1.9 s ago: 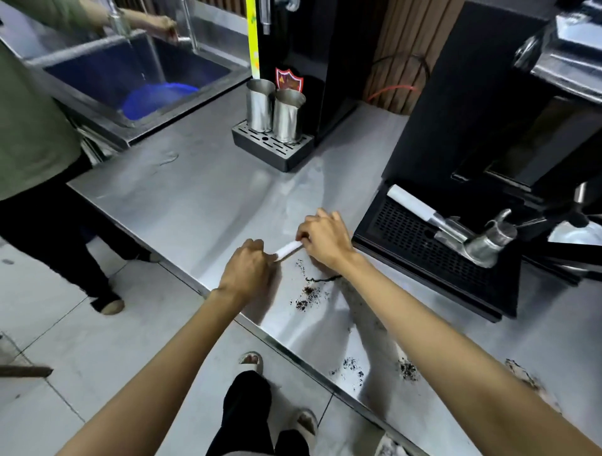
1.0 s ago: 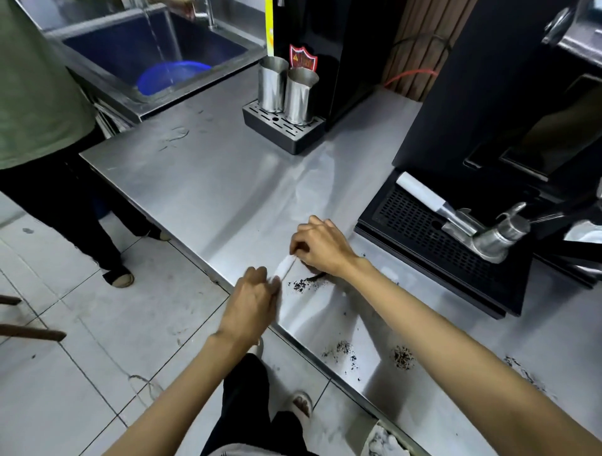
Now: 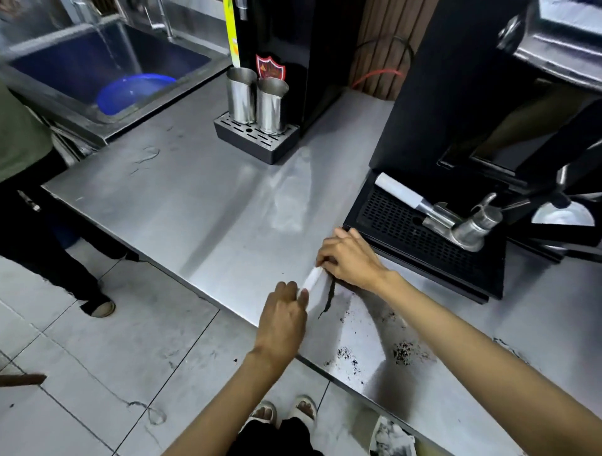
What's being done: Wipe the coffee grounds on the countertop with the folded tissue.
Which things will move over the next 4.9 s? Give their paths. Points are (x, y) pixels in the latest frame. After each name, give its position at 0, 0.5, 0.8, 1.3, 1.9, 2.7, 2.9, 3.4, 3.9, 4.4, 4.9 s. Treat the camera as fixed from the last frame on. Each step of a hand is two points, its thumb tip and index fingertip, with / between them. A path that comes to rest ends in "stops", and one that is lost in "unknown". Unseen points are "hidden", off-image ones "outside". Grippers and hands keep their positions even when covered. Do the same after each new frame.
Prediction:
folded white tissue: (313, 282) (349, 243) (359, 252) (355, 268) (338, 284) (353, 312) (315, 313) (346, 336) (357, 297) (386, 312) (412, 283)
dark coffee grounds: (329, 296) (329, 296) (329, 296) (329, 296) (333, 302) (358, 318) (355, 324) (356, 333) (374, 327) (377, 331) (380, 330)
left hand: (291, 329)/(297, 319) (331, 238)/(336, 234) (344, 243)/(354, 240) (328, 260)/(343, 255) (308, 295)/(319, 286) (326, 353)/(339, 339) (292, 347)/(301, 331) (349, 399)/(347, 373) (346, 336)/(347, 317) (361, 341)/(372, 332) (388, 286)/(398, 280)
right hand: (318, 259)/(315, 260) (373, 254)/(368, 255) (382, 271)/(372, 268) (379, 266)/(370, 260) (361, 276)/(354, 271) (365, 292)/(357, 291) (326, 291)/(318, 289) (345, 311)/(339, 312) (364, 274)/(356, 274) (404, 297)/(393, 297) (437, 281)/(423, 276)

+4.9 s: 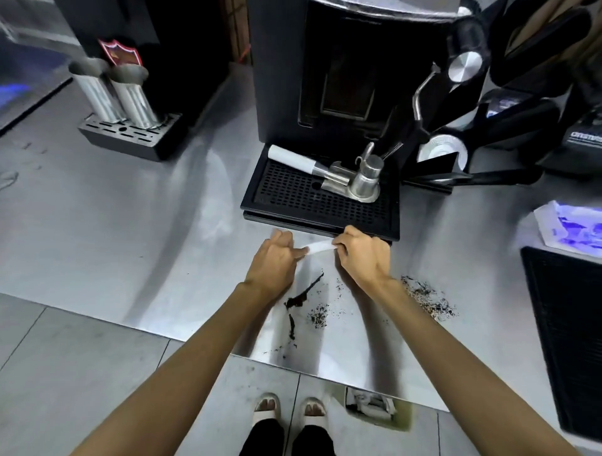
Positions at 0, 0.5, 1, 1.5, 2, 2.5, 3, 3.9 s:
folded white tissue: (320, 247) (314, 295) (279, 286) (301, 301) (276, 326) (315, 308) (331, 311) (374, 294)
dark coffee grounds: (298, 301) (297, 305) (301, 299) (301, 299) (301, 299) (322, 297) (324, 295) (340, 309)
left hand: (296, 256)/(306, 248) (282, 293)/(300, 291) (253, 303)/(262, 304) (273, 336)/(284, 318) (278, 372)/(279, 368) (315, 353)/(316, 341) (335, 374)/(338, 353) (348, 314)/(356, 307)
right hand: (341, 239)/(331, 238) (338, 294)/(327, 292) (298, 265)/(288, 269) (313, 279)/(305, 282) (280, 296)/(273, 303) (314, 281)/(309, 284) (333, 283)/(325, 290) (394, 281)/(382, 281)

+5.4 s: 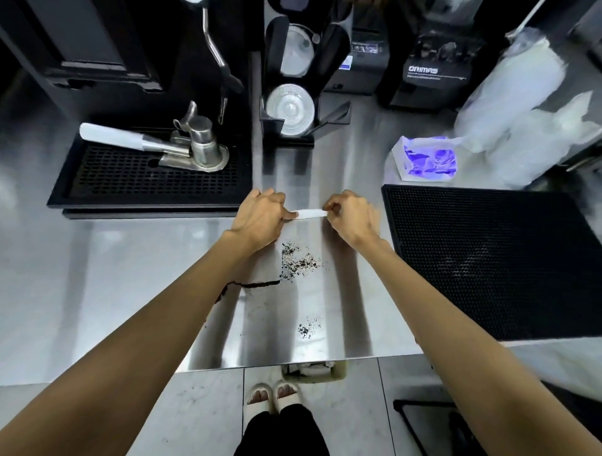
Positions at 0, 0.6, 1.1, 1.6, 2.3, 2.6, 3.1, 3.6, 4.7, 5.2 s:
folded white tissue: (309, 214) (277, 274) (332, 274) (264, 277) (176, 308) (216, 306) (185, 321) (224, 282) (219, 267) (246, 284)
dark coffee grounds: (259, 282) (249, 284) (284, 290) (236, 288) (210, 302) (228, 303) (246, 323) stops
left hand: (287, 211)/(302, 203) (248, 264)/(263, 268) (300, 271)/(315, 273) (232, 270)/(250, 271) (158, 352)/(163, 355) (216, 371)/(216, 355) (200, 374)/(195, 359) (230, 334)/(230, 319) (196, 299)/(204, 294) (225, 317)/(231, 308)
right hand: (333, 210)/(323, 209) (300, 281)/(295, 276) (350, 282)/(347, 278) (288, 281)/(283, 277) (192, 278)/(183, 284) (224, 276)/(218, 281) (185, 290)/(179, 302) (227, 255)/(219, 262) (236, 243)/(225, 249) (262, 264)/(252, 267)

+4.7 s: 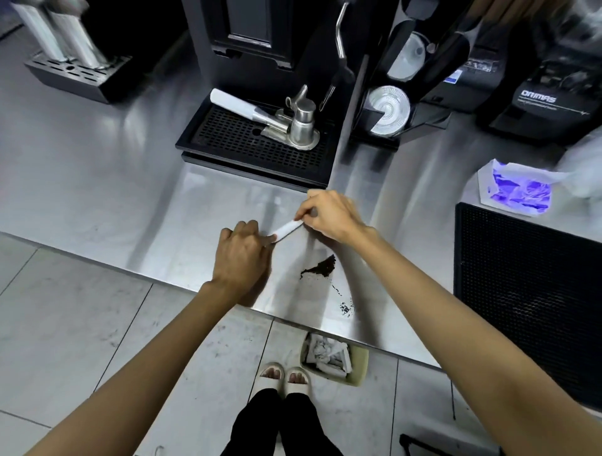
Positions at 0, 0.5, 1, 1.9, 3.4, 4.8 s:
folded white tissue: (287, 230) (306, 251) (280, 247) (345, 256) (363, 278) (389, 300)
dark coffee grounds: (324, 268) (324, 268) (324, 268) (354, 288) (397, 336) (397, 336)
left hand: (262, 251)/(268, 249) (282, 272)/(288, 267) (255, 271)/(264, 268) (315, 272)/(326, 267) (328, 299)/(342, 288) (358, 298)/(376, 291)
right hand: (306, 215)/(295, 218) (324, 239)/(314, 239) (297, 230)/(286, 235) (368, 250)/(355, 249) (385, 268)/(372, 268) (410, 294)/(401, 291)

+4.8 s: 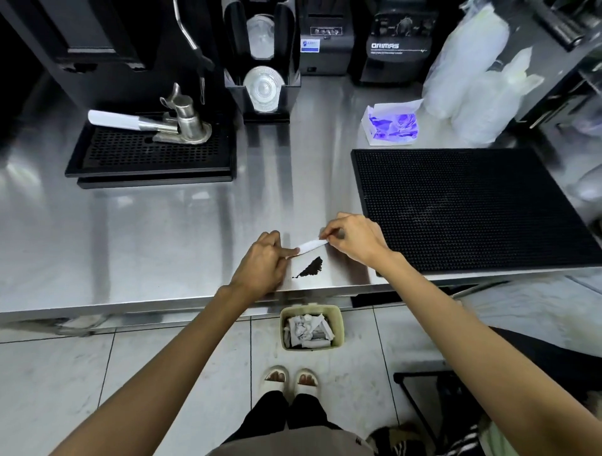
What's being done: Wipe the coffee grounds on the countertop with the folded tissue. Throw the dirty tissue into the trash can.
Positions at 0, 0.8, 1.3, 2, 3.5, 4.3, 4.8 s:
folded white tissue: (311, 246) (325, 286) (313, 282) (314, 287) (312, 287) (313, 325) (313, 328)
dark coffee grounds: (311, 268) (319, 327) hidden hidden hidden hidden hidden
left hand: (283, 253)/(298, 243) (288, 303)/(314, 285) (277, 296)/(295, 282) (282, 312)/(300, 293) (278, 307)/(295, 293) (292, 325)/(292, 321) (297, 315)/(296, 311)
right hand: (327, 235)/(320, 236) (349, 282)/(340, 281) (335, 273)/(326, 272) (334, 276)/(326, 274) (330, 273)/(320, 271) (339, 325)/(334, 325) (330, 319)/(326, 318)

